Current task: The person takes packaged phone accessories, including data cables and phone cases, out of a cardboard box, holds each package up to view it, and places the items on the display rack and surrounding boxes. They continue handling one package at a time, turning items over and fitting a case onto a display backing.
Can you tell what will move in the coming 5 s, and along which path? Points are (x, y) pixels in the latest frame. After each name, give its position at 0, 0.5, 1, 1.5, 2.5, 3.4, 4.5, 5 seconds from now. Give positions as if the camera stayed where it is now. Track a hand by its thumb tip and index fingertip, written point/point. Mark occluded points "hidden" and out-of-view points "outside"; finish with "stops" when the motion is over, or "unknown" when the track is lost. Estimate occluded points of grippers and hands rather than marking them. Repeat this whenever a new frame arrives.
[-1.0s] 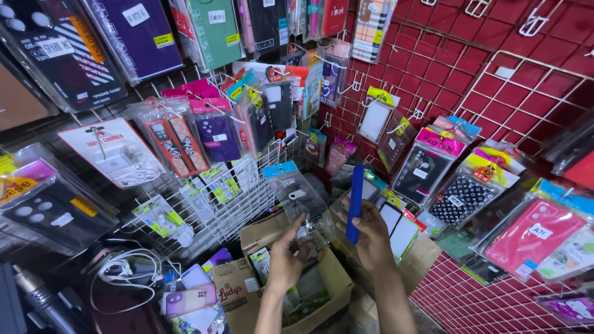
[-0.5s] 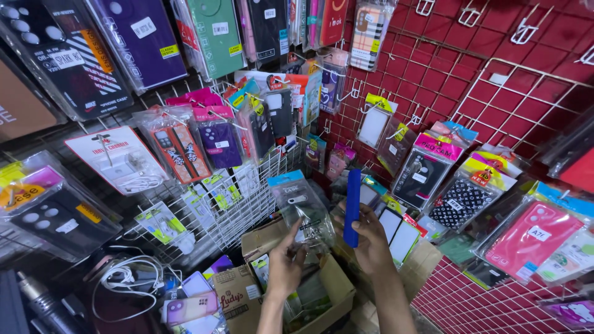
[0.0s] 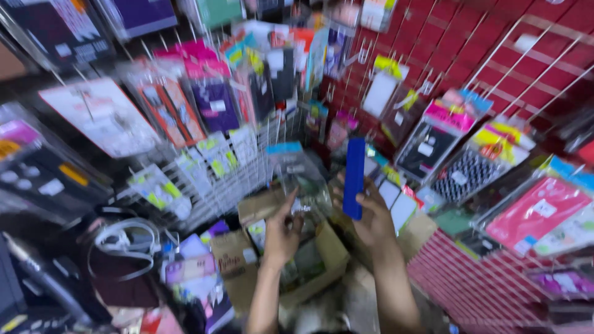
blue phone case: (354, 178) (345, 191) (357, 189) (356, 183) (342, 214) (365, 207) (359, 213) (357, 217)
clear plastic case packaging with blue header: (299, 181) (297, 188) (299, 185) (302, 182) (320, 159) (327, 161) (327, 168) (321, 189)
left hand: (301, 218)/(295, 189) (296, 231)/(295, 198) (293, 232)/(297, 198) (296, 223)/(298, 193) (320, 179)/(323, 172) (332, 204)/(346, 179) (334, 213)/(332, 168) (337, 221)/(342, 173)
right hand: (359, 199)/(357, 175) (355, 211)/(341, 185) (379, 201)/(345, 183) (373, 201)/(350, 181) (351, 244)/(346, 218) (363, 233)/(368, 211) (359, 238)/(361, 223) (355, 248)/(351, 213)

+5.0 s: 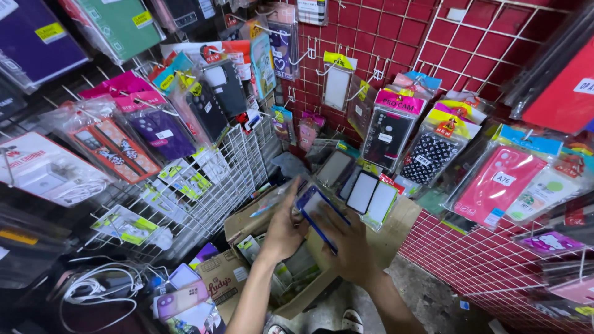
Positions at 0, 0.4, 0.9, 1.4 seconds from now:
blue phone case: (321, 217) (319, 214) (316, 215) (298, 226)
clear plastic case packaging with blue header: (281, 197) (290, 191) (281, 188) (261, 180)
left hand: (304, 224)/(298, 177) (309, 237)/(310, 189) (312, 239)/(275, 186) (281, 189)/(283, 180)
right hand: (326, 247)/(314, 214) (323, 243)/(318, 215) (318, 240)/(325, 222) (295, 249)/(301, 236)

